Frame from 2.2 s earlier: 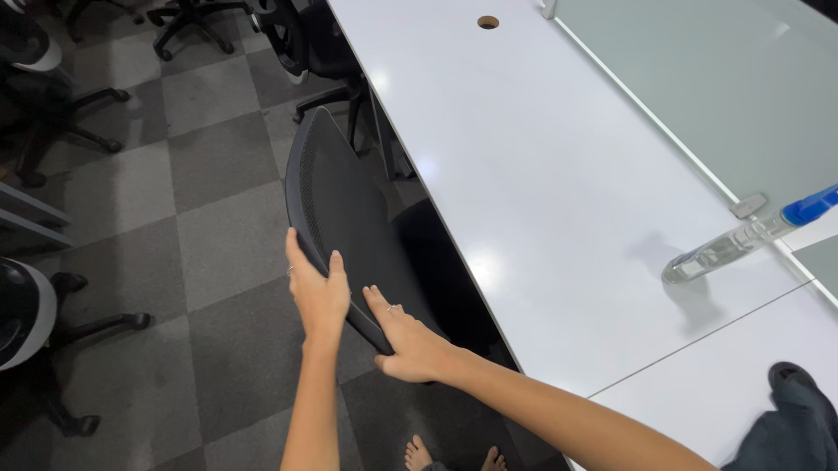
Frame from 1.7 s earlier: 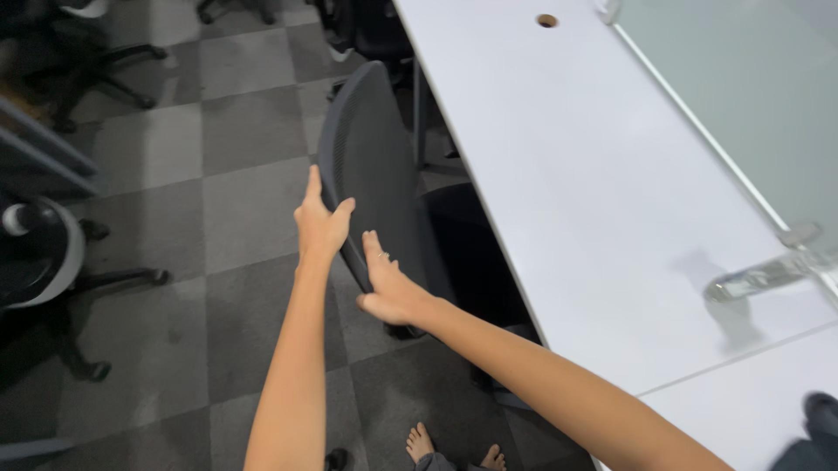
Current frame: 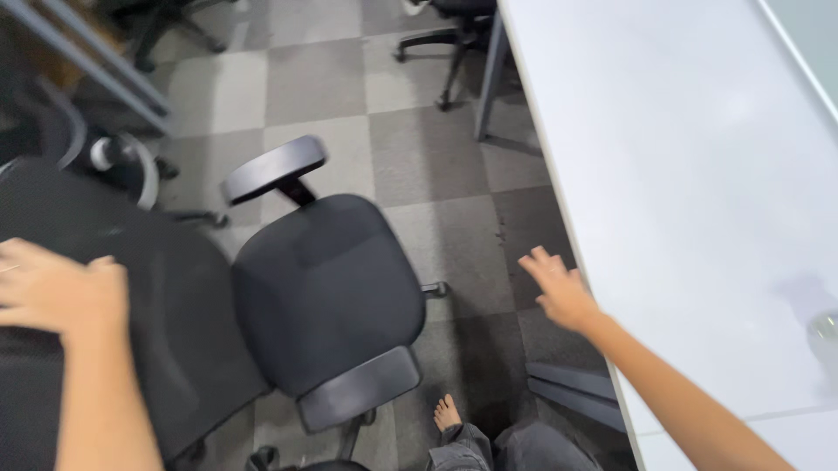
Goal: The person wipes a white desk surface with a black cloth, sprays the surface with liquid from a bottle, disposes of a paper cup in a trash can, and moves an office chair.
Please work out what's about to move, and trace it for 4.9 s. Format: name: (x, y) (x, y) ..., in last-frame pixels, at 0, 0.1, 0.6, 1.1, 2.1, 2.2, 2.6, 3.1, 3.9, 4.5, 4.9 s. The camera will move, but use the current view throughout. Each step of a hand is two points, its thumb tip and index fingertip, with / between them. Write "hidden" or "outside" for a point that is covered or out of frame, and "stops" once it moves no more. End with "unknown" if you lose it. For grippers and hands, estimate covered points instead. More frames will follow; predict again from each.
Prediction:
black office chair: (249, 307) (256, 302) (353, 229) hidden hidden hidden hidden hidden hidden hidden hidden
clear spray bottle with blue nozzle: (825, 335) (825, 335) (825, 335) (825, 335) (729, 334) (720, 343) (690, 378) (694, 377) (583, 428) (499, 446) (527, 399)
left hand: (143, 249)/(67, 236) (230, 216)/(170, 192) (607, 243)/(587, 193) (675, 220)/(677, 171) (664, 207)/(702, 162) (663, 209)/(703, 164) (665, 214)/(701, 172) (666, 216)/(704, 175) (665, 215)/(701, 172) (658, 194)/(668, 177) (625, 107)/(623, 114)
right hand: (538, 297)/(523, 258) (578, 285)/(577, 243) (654, 293)/(695, 259) (774, 236)/(811, 270) outside outside outside outside (741, 270)/(742, 272) (641, 289)/(645, 292) (618, 203)/(620, 208)

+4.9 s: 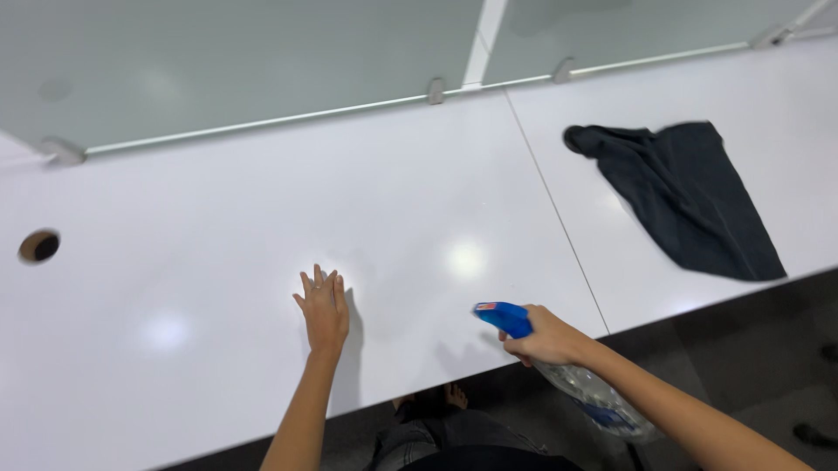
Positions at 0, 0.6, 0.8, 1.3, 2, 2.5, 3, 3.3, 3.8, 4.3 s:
clear spray bottle with blue nozzle: (574, 377) (461, 249) (443, 214) (367, 185) (359, 246) (321, 318) (261, 341) (264, 332) (275, 264) (231, 272)
left hand: (339, 278)/(336, 273) (233, 268)/(219, 260) (202, 280)/(190, 271) (164, 321)/(149, 311) (139, 364)/(121, 356) (104, 431)/(82, 425) (92, 451)/(67, 448) (87, 450)/(61, 448) (55, 446)/(23, 444) (40, 448)/(3, 447)
right hand: (507, 347)/(505, 341) (396, 230)/(400, 228) (378, 186)/(383, 187) (297, 155)/(304, 157) (282, 251)/(284, 250) (245, 346)/(245, 342) (177, 381)/(173, 376) (172, 363)/(173, 358) (174, 264)/(182, 263) (119, 272)/(128, 271)

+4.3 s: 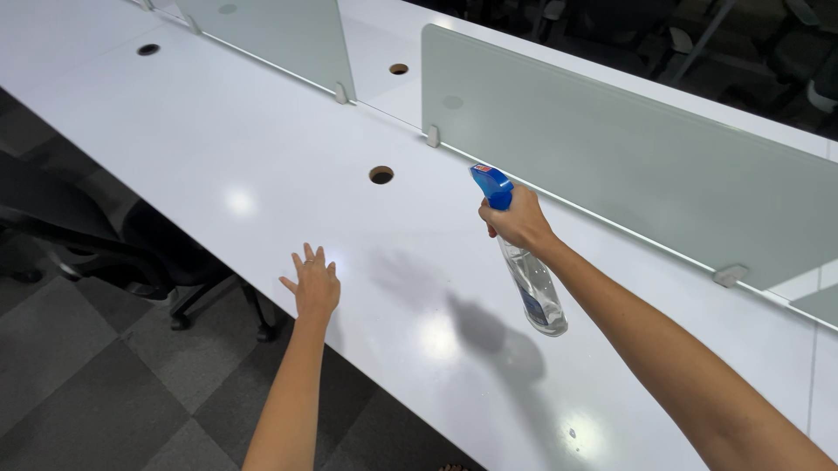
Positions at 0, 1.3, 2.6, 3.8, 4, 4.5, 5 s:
clear spray bottle with blue nozzle: (524, 264) (430, 255) (346, 236) (286, 229) (305, 202) stops
left hand: (331, 266)/(319, 249) (450, 282)/(421, 232) (353, 246)/(343, 215) (287, 243)/(256, 217) (325, 261)/(269, 243) (514, 325)/(492, 277) (643, 382)/(631, 318)
right hand: (487, 212)/(489, 215) (400, 238)/(409, 217) (332, 225)/(351, 186) (297, 253)/(326, 209) (336, 261)/(360, 220) (516, 300)/(543, 268) (703, 379)/(741, 361)

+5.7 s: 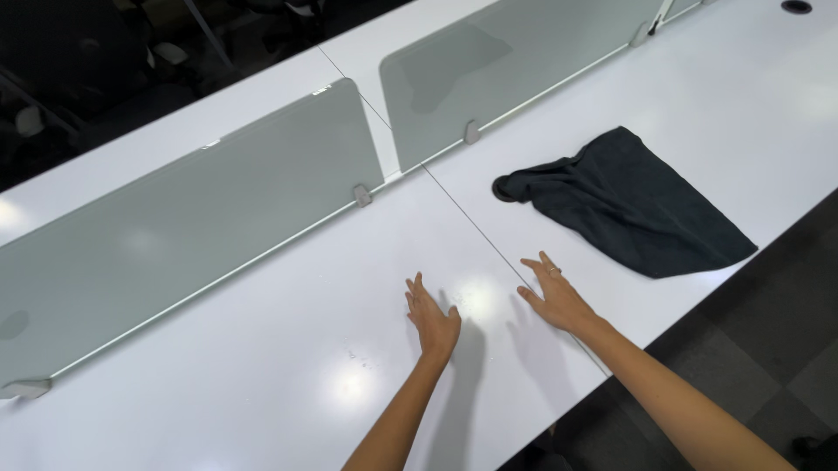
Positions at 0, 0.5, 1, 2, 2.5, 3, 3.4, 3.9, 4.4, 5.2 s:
black cloth: (628, 203) (628, 203) (647, 212) (617, 241) (488, 314) (458, 307) (455, 313) (451, 299) (446, 260) (463, 238)
left hand: (452, 311)/(416, 275) (509, 251)/(481, 222) (505, 231)/(503, 222) (497, 225)/(493, 230) (363, 289)/(371, 305) (378, 330)/(359, 322) (391, 306)/(362, 307) (394, 293)/(359, 285) (381, 245)/(351, 232) (406, 205)/(378, 189)
right hand: (519, 290)/(523, 263) (563, 264)/(565, 240) (594, 261)/(591, 235) (569, 256)/(569, 265) (484, 263)/(485, 264) (454, 302)/(430, 286) (441, 308)/(430, 274) (425, 297)/(406, 275) (411, 253)/(397, 227) (430, 216)/(427, 187)

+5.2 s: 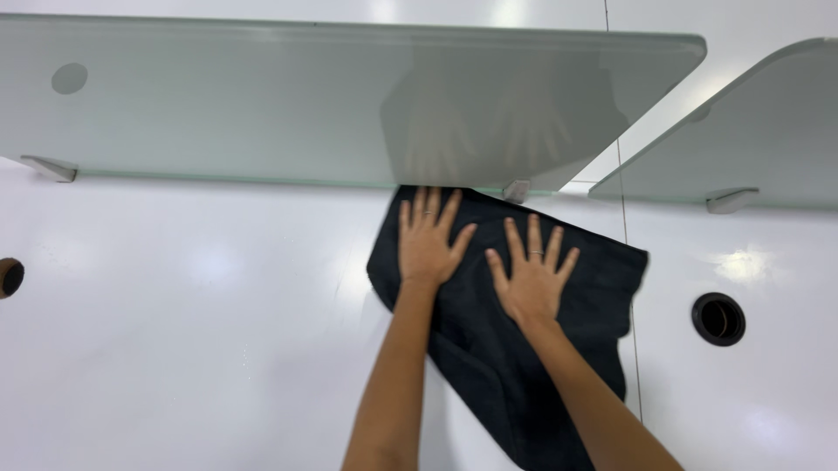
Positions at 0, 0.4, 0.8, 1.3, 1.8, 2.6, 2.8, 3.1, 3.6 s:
black cloth: (504, 314) (388, 341) (429, 369) (451, 377) (547, 394) (459, 406) (442, 456) outside outside
left hand: (473, 225)/(457, 187) (341, 267)/(317, 235) (387, 299)/(358, 268) (268, 356)/(252, 331) (257, 362)/(238, 339) (252, 369)/(244, 345) (248, 376)/(243, 352) (239, 380)/(236, 355) (260, 387)/(248, 363)
right hand: (490, 253)/(511, 219) (356, 309)/(372, 264) (413, 331)/(423, 290) (337, 328)/(352, 283) (461, 317)/(479, 284) (338, 361)/(336, 328) outside/(285, 453) outside outside

